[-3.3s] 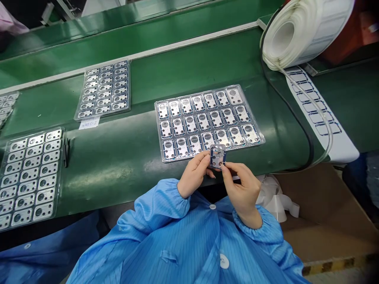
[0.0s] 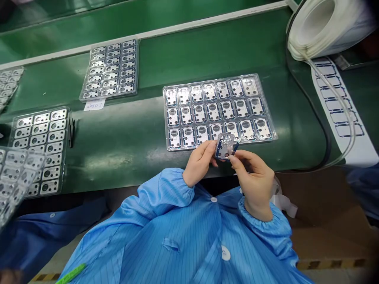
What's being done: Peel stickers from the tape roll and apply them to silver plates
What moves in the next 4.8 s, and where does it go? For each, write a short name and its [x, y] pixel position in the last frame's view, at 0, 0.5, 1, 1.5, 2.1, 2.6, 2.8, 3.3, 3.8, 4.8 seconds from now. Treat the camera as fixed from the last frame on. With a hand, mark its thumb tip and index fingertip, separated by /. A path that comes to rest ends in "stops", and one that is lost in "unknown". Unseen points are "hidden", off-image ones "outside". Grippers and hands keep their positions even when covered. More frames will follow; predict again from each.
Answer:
silver plate: [226, 147] [225, 147] [226, 147] [226, 145] [225, 145] [225, 145] [225, 145] [224, 144] [220, 141] [223, 144]
dark U-shaped sticker: [226, 154] [226, 154] [227, 154] [227, 153] [225, 154] [225, 154] [225, 154] [223, 152] [219, 148] [223, 153]
left hand: [217, 142]/[221, 149] [219, 142]/[223, 148] [224, 147]/[223, 148] [227, 151]/[223, 147] [222, 151]/[223, 146] [227, 150]/[223, 146] [227, 150]/[223, 146] [226, 149]/[221, 147] [221, 147]/[218, 144] [224, 148]/[220, 146]
right hand: [230, 158]/[231, 153] [230, 158]/[231, 154] [230, 158]/[231, 154] [230, 158]/[230, 153] [231, 158]/[230, 153] [230, 157]/[231, 152] [230, 156]/[231, 151] [227, 159]/[228, 150] [225, 166]/[220, 149] [237, 157]/[235, 143]

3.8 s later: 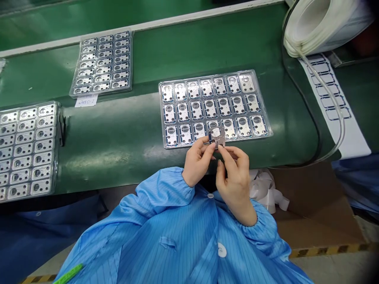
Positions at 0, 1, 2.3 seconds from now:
silver plate: [217, 138] [220, 142] [219, 154]
dark U-shaped sticker: [216, 145] [220, 150] [219, 159]
left hand: [218, 144]/[214, 141] [221, 145]/[217, 143] [222, 147]/[219, 151]
right hand: [222, 162]/[217, 146] [233, 154]/[231, 140] [228, 150]/[229, 160]

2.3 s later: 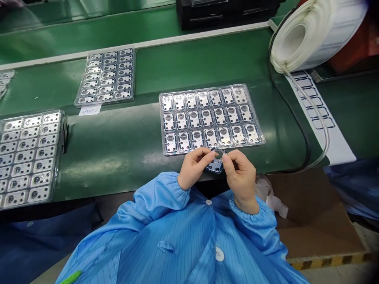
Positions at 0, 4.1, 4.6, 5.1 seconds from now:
clear tray of silver plates: [108, 76] [105, 129] [108, 130] [108, 130]
left hand: [218, 154]/[216, 158] [161, 141]/[155, 136] [159, 134]/[163, 128] [150, 128]/[153, 120]

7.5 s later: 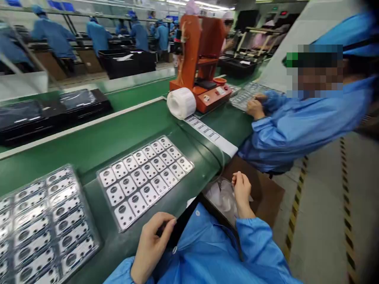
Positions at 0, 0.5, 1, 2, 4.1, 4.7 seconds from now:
white sticker strip of the tape roll: [210, 134] [210, 134] [224, 145] [219, 143] [205, 147] [205, 147]
dark U-shaped sticker: hidden hidden hidden [239, 169] [197, 193] [181, 197]
left hand: [173, 221]/[175, 226] [217, 215]/[216, 222] [236, 194]/[226, 174] [233, 177]/[235, 175] [146, 221]/[146, 213] [134, 225]/[119, 208]
right hand: [237, 171]/[230, 175] [223, 161]/[223, 159] [244, 184]/[237, 181] [246, 172]/[244, 172] [202, 196]/[202, 198] [189, 197]/[185, 198]

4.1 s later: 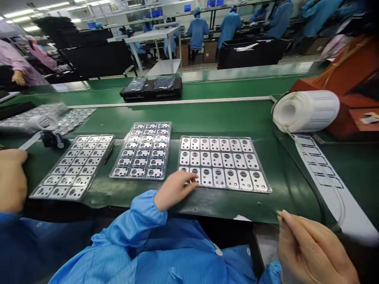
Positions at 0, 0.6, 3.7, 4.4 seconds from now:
silver plate: [184, 172] [184, 172] [216, 194] [216, 189]
dark U-shaped sticker: [268, 208] [241, 196] [245, 189] [221, 194]
left hand: [199, 186]/[200, 182] [186, 182]/[183, 164] [212, 191]/[219, 188] [215, 187]/[220, 189]
right hand: [270, 218]/[278, 217] [249, 205]/[249, 201] [242, 197]/[243, 194] [224, 199]/[224, 198]

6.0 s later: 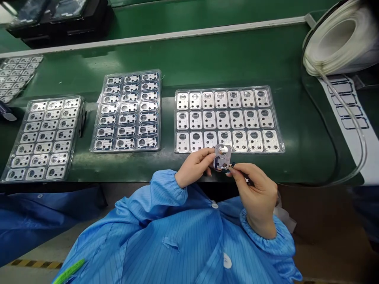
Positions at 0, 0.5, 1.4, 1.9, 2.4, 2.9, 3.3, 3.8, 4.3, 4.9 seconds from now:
silver plate: [223, 158] [223, 156] [223, 156] [222, 156] [222, 155] [223, 154] [223, 153] [224, 153] [221, 148] [221, 150]
dark U-shaped sticker: [224, 166] [222, 163] [222, 163] [222, 163] [221, 163] [222, 162] [221, 160] [222, 159] stops
left hand: [219, 154]/[223, 155] [220, 155]/[224, 155] [219, 154]/[224, 154] [219, 154]/[224, 154] [220, 155]/[224, 155] [220, 158]/[221, 154] [222, 165]/[219, 153] [224, 159]/[215, 157] [222, 156]/[214, 155] [222, 156]/[214, 153]
right hand: [233, 170]/[230, 170] [230, 167]/[228, 165] [230, 166]/[228, 165] [230, 166]/[228, 165] [230, 166]/[226, 165] [229, 167]/[225, 165] [232, 169]/[224, 163] [230, 170]/[223, 160] [228, 171]/[225, 157] [230, 168]/[225, 154]

